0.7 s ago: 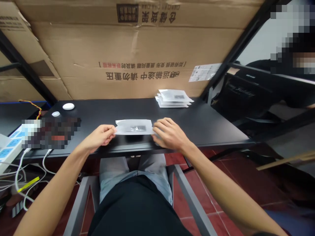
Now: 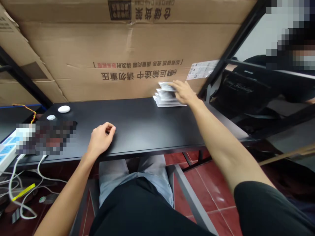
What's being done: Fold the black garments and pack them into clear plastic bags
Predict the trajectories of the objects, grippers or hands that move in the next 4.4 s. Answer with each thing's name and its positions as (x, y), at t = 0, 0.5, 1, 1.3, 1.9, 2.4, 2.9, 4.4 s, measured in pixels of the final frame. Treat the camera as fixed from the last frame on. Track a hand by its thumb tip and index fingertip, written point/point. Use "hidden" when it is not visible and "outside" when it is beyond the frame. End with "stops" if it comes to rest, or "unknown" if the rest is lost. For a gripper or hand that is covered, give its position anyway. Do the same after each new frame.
translucent plastic bag with black garment: (157, 104) (171, 91) stops
left hand: (115, 127)/(115, 128) (119, 129)/(116, 119) stops

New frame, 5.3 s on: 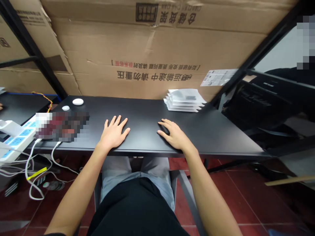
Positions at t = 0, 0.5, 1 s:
left hand: (128, 128)/(127, 118) (123, 124)/(120, 115) (85, 112)/(72, 106)

